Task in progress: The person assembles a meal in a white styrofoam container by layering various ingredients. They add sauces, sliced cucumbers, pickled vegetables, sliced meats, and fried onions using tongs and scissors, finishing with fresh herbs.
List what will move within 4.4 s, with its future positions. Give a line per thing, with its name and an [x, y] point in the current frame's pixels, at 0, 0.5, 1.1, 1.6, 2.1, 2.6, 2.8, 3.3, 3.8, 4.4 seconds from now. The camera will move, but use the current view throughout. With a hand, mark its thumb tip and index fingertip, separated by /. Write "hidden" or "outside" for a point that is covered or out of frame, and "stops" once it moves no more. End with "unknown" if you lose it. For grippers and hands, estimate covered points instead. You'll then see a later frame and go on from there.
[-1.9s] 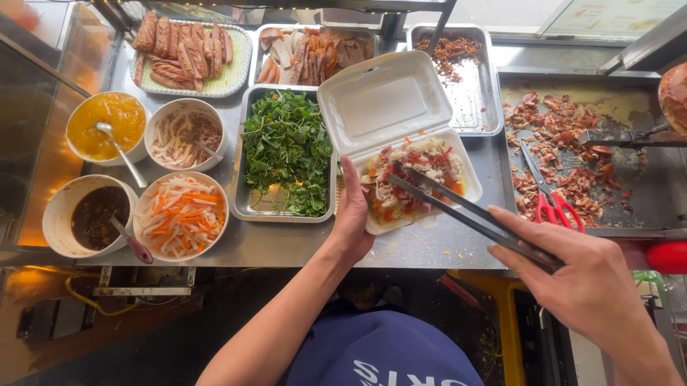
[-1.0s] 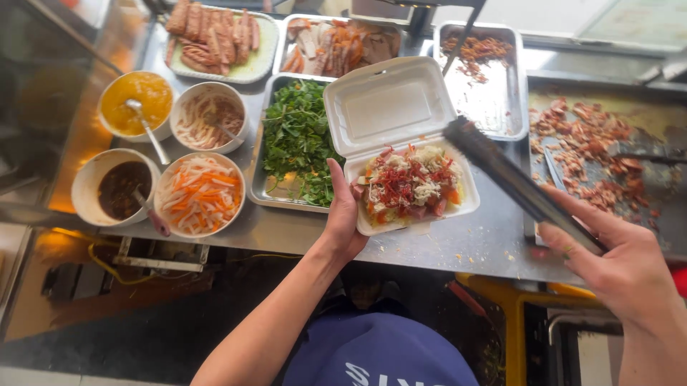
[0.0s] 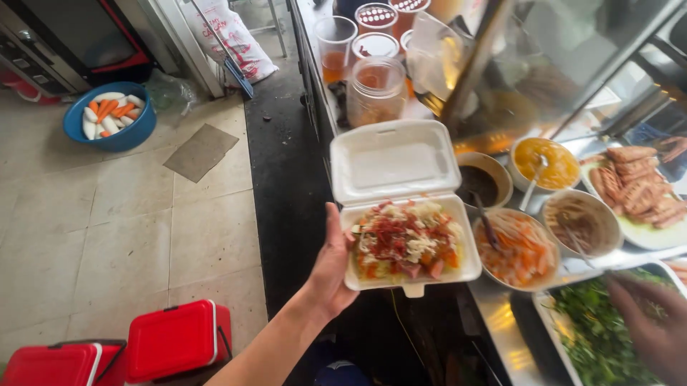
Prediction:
white styrofoam clamshell container: [403, 202] [269, 108] [298, 87] [305, 82] [303, 78] [287, 99] [291, 120] [373, 191] [394, 211] [394, 199]
sauce ladle with dark handle: [483, 219] [483, 219] [483, 219] [483, 219] [483, 219] [483, 219] [483, 219] [483, 219] [521, 196] [548, 189]
pinch of fried onions: hidden hidden [378, 85] [310, 70] [314, 92] [298, 118] [301, 144] [380, 216] [405, 236] [406, 222]
left hand: [328, 200]/[393, 211] [215, 113]/[272, 123] [253, 88]/[299, 99] [268, 92]/[288, 119] [262, 89]/[286, 110] [238, 104]/[286, 115] [240, 122]/[287, 132] [315, 190]/[367, 202] [338, 214]/[390, 219] [342, 207]/[383, 208]
right hand: [564, 251]/[573, 256] [377, 97]/[383, 99] [379, 92]/[379, 87] [314, 73]/[312, 74] [320, 61]/[318, 59] [376, 88]/[375, 79] [401, 59]/[404, 68] [472, 243]/[525, 231] [531, 212]/[533, 203] [593, 207]/[587, 206]

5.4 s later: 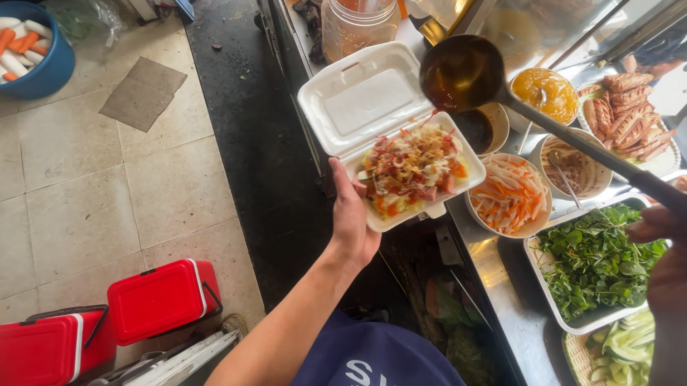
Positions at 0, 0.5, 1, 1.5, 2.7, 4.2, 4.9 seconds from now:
white styrofoam clamshell container: [390, 134] [373, 112] [380, 115] [386, 136] outside [582, 237] [601, 235]
long metal tongs: hidden hidden hidden hidden outside [648, 315] outside
sauce ladle with dark handle: [554, 128] [533, 163] [537, 152] [516, 149] [486, 152] stops
pinch of fried onions: [416, 158] [389, 139] [404, 134] [405, 159] outside [576, 263] [594, 263]
left hand: [332, 162]/[374, 176] [320, 141]/[364, 127] [319, 144]/[366, 129] [325, 154]/[380, 151] [657, 371]/outside [532, 211]/[561, 239] [552, 210]/[580, 237]
right hand: outside/[679, 188] outside/[652, 255] [664, 287]/[662, 251] [542, 174]/[544, 168] outside [637, 318]/[643, 319] outside

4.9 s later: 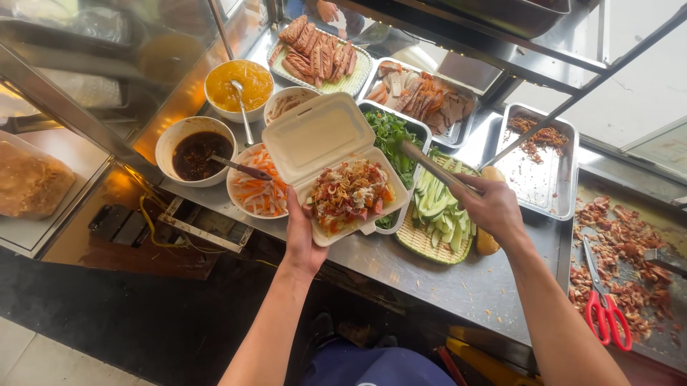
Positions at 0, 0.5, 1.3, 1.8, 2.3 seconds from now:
white styrofoam clamshell container: [335, 166] [338, 157] [368, 160] [357, 167] [429, 206]
long metal tongs: [448, 177] [429, 187] [444, 213] [443, 170] hidden
bunch of green herbs: [401, 144] [358, 155] [377, 186] [369, 191] [430, 240]
left hand: [284, 182]/[332, 176] [295, 180]/[330, 168] [322, 178]/[360, 171] [303, 175]/[353, 174] [375, 200]/[413, 213]
right hand: [446, 185]/[455, 177] [464, 220]/[449, 195] [464, 245]/[467, 208] [442, 190]/[454, 175] [518, 177]/[504, 174]

